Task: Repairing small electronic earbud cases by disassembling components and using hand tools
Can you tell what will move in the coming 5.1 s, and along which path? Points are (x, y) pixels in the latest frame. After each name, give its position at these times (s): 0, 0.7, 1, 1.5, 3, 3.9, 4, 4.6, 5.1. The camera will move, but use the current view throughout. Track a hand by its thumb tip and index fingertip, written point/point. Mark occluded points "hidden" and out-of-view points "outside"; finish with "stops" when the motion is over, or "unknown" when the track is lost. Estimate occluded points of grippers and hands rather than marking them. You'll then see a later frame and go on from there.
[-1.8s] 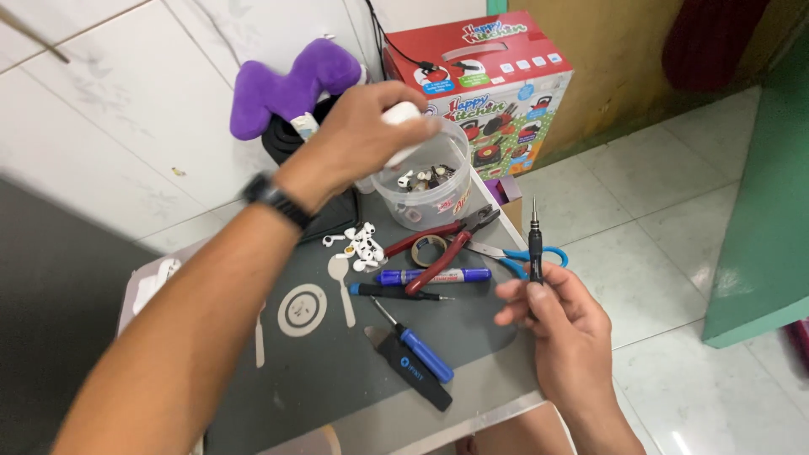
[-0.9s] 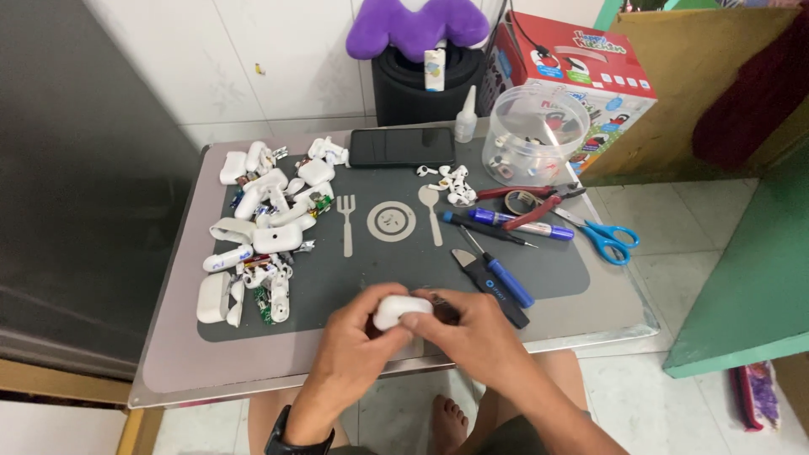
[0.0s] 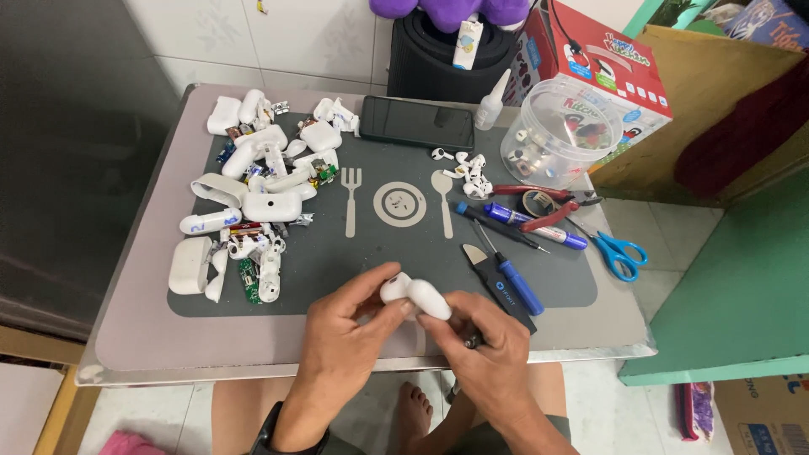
white earbud case body: (407, 294) (390, 295) (377, 293) (389, 314) (369, 304) (379, 310) stops
black precision screwdriver: (470, 336) (451, 344) (530, 311) (436, 307) (441, 338) (547, 290) stops
black pry tool with metal blade: (501, 288) (501, 288) (501, 288) (501, 288) (501, 288) (481, 291) (480, 310) (472, 333) (420, 337)
white earbud case lid: (430, 300) hidden hidden hidden (392, 313) (403, 317) (403, 320) (398, 317) (400, 313)
left hand: (411, 306)/(401, 270) (391, 289)/(383, 247) (374, 282)/(374, 246) (390, 299)/(390, 280) (360, 275)/(372, 271) (383, 287)/(391, 278) (384, 287)/(391, 279) (373, 281)/(385, 272) (374, 281)/(387, 277)
right hand: (424, 316)/(439, 311) (416, 325)/(424, 295) (491, 304)/(498, 282) (408, 325)/(413, 276) (440, 355)/(436, 319) (490, 330)/(493, 309) (494, 324)/(497, 305) (466, 352)/(462, 371) (419, 353)/(420, 387)

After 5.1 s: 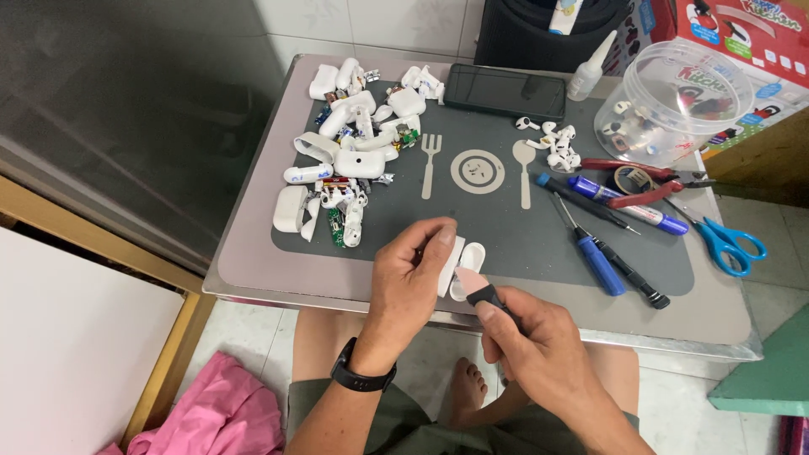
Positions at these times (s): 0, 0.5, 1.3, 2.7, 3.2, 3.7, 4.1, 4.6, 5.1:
white earbud case body: (449, 265) (455, 267) (453, 248) (428, 224) stops
black pry tool with metal blade: (485, 297) (480, 294) (503, 263) (573, 234) (557, 240) (563, 245) (571, 253) (576, 247) (576, 257)
white earbud case lid: (469, 267) (473, 267) (469, 252) (516, 256) (515, 241) (506, 243) (515, 243) (489, 229) (522, 252)
white earbud case inner tray: hidden hidden hidden hidden hidden (519, 260) (519, 271) (527, 249) (505, 216)
left hand: (448, 233)/(459, 233) (461, 242)/(464, 234) (450, 218)/(451, 206) (515, 273)/(511, 248) (513, 263)/(501, 223) (515, 261)/(506, 227) (515, 256)/(521, 238) (492, 249)/(473, 213) (501, 262)/(510, 256)
right hand: (484, 308)/(481, 340) (479, 303)/(494, 343) (494, 272)/(500, 274) (551, 238)/(550, 221) (519, 248)/(532, 237) (524, 252)/(530, 249) (529, 260)/(534, 261) (536, 246)/(537, 270) (543, 260)/(536, 248)

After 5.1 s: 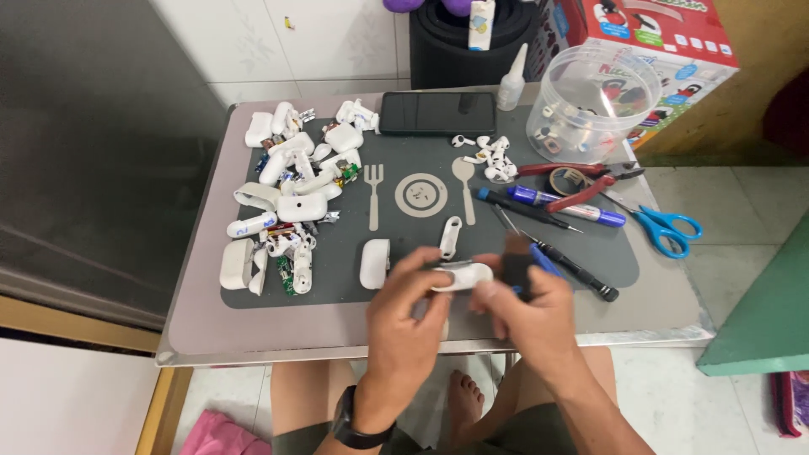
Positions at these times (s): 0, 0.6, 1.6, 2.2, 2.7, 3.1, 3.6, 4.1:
black pry tool with metal blade: (517, 269) (506, 274) (440, 302) (437, 306) (434, 305) (434, 305) (441, 302) (429, 316)
white earbud case lid: (461, 276) (466, 278) (412, 256) (395, 275) (396, 274) (396, 276) (420, 283) (395, 284)
left hand: (443, 289)/(448, 282) (451, 282)/(447, 276) (410, 269)/(410, 243) (389, 261)/(396, 233) (386, 259)/(402, 236) (388, 259)/(402, 241) (405, 280)/(418, 255) (384, 261)/(397, 243)
right hand: (483, 279)/(477, 267) (465, 290)/(472, 263) (433, 298)/(436, 349) (435, 311)/(450, 350) (430, 310)/(462, 337) (428, 309)/(456, 339) (436, 309)/(456, 335) (429, 321)/(454, 349)

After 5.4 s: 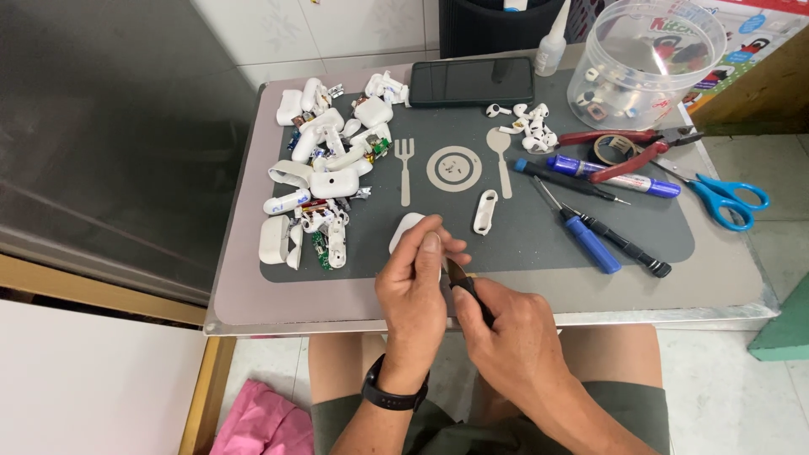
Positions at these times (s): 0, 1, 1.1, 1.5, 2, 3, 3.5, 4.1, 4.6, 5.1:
black pry tool with metal blade: (466, 287) (479, 322) (481, 287) (495, 235) (496, 229) (546, 244) (567, 226) (572, 227) stops
white earbud case lid: hidden (429, 249) (423, 243) (419, 242) (429, 261) (475, 271) (420, 165) (406, 163) (391, 160) (391, 160)
white lid inner liner: hidden (446, 235) (446, 230) (464, 241) (463, 261) hidden hidden hidden (370, 183) (370, 183)
left hand: (432, 241)/(444, 221) (466, 230)/(460, 214) (455, 225)/(459, 212) (441, 209)/(454, 189) (448, 223)/(452, 192) (486, 235)/(495, 214) (405, 173)/(408, 151) (417, 176)/(421, 178) (460, 213)/(481, 196) (421, 209)/(397, 202)
right hand: (464, 296)/(490, 326) (463, 275)/(468, 324) (472, 273)/(476, 316) (472, 248)/(481, 251) (470, 244)/(478, 266) (522, 245)/(504, 233) (541, 229)/(527, 220) stops

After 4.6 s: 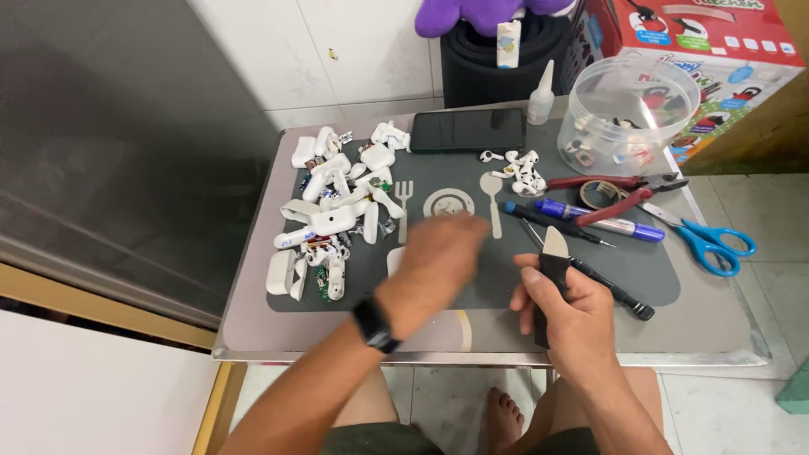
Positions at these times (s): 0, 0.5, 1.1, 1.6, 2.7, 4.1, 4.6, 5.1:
white earbud case body: (396, 260) (396, 260) (439, 289) (437, 296) (442, 301) stops
black pry tool with metal blade: (552, 274) (550, 275) (525, 285) (515, 293) (474, 313) (484, 321) stops
left hand: (454, 252)/(474, 237) (415, 249)/(394, 242) (428, 256)/(459, 256) (422, 266)/(447, 259) (430, 277)/(443, 267) (442, 279)/(456, 271) (435, 274)/(450, 267) (445, 277)/(453, 264)
right hand: (529, 270)/(515, 264) (528, 271)/(514, 265) (503, 281)/(492, 282) (500, 290)/(482, 289) (462, 322)/(472, 368) stops

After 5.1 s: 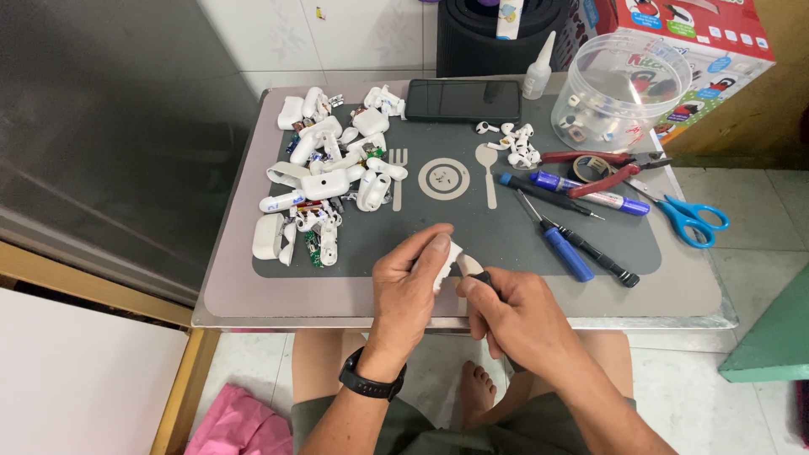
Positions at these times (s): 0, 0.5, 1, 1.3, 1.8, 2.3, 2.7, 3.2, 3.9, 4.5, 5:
white earbud case body: (445, 264) (445, 261) (443, 243) (442, 248) (452, 247) (445, 235) (459, 238) (479, 244) (477, 243) (456, 237) (454, 240)
black pry tool with metal blade: (480, 279) (476, 277) (496, 269) (478, 263) (482, 263) (517, 246) (504, 250) (532, 251) (519, 251) (520, 253) (499, 279)
left hand: (445, 240)/(451, 228) (444, 229)/(457, 230) (435, 216)/(453, 213) (434, 219)/(452, 219) (445, 221)/(461, 217) (455, 225)/(439, 199) (465, 216)/(459, 192) (483, 230)/(480, 205) (483, 226)/(478, 201) (445, 210)/(457, 205) (451, 211)/(459, 205)
right hand: (465, 284)/(476, 329) (460, 283)/(473, 320) (477, 250)/(469, 274) (451, 272)/(453, 243) (439, 284)/(456, 232) (485, 253)/(485, 245) (476, 264)/(477, 249) (494, 261)/(493, 259) (490, 272)/(492, 274) (489, 266)/(492, 278) (484, 288)/(492, 325)

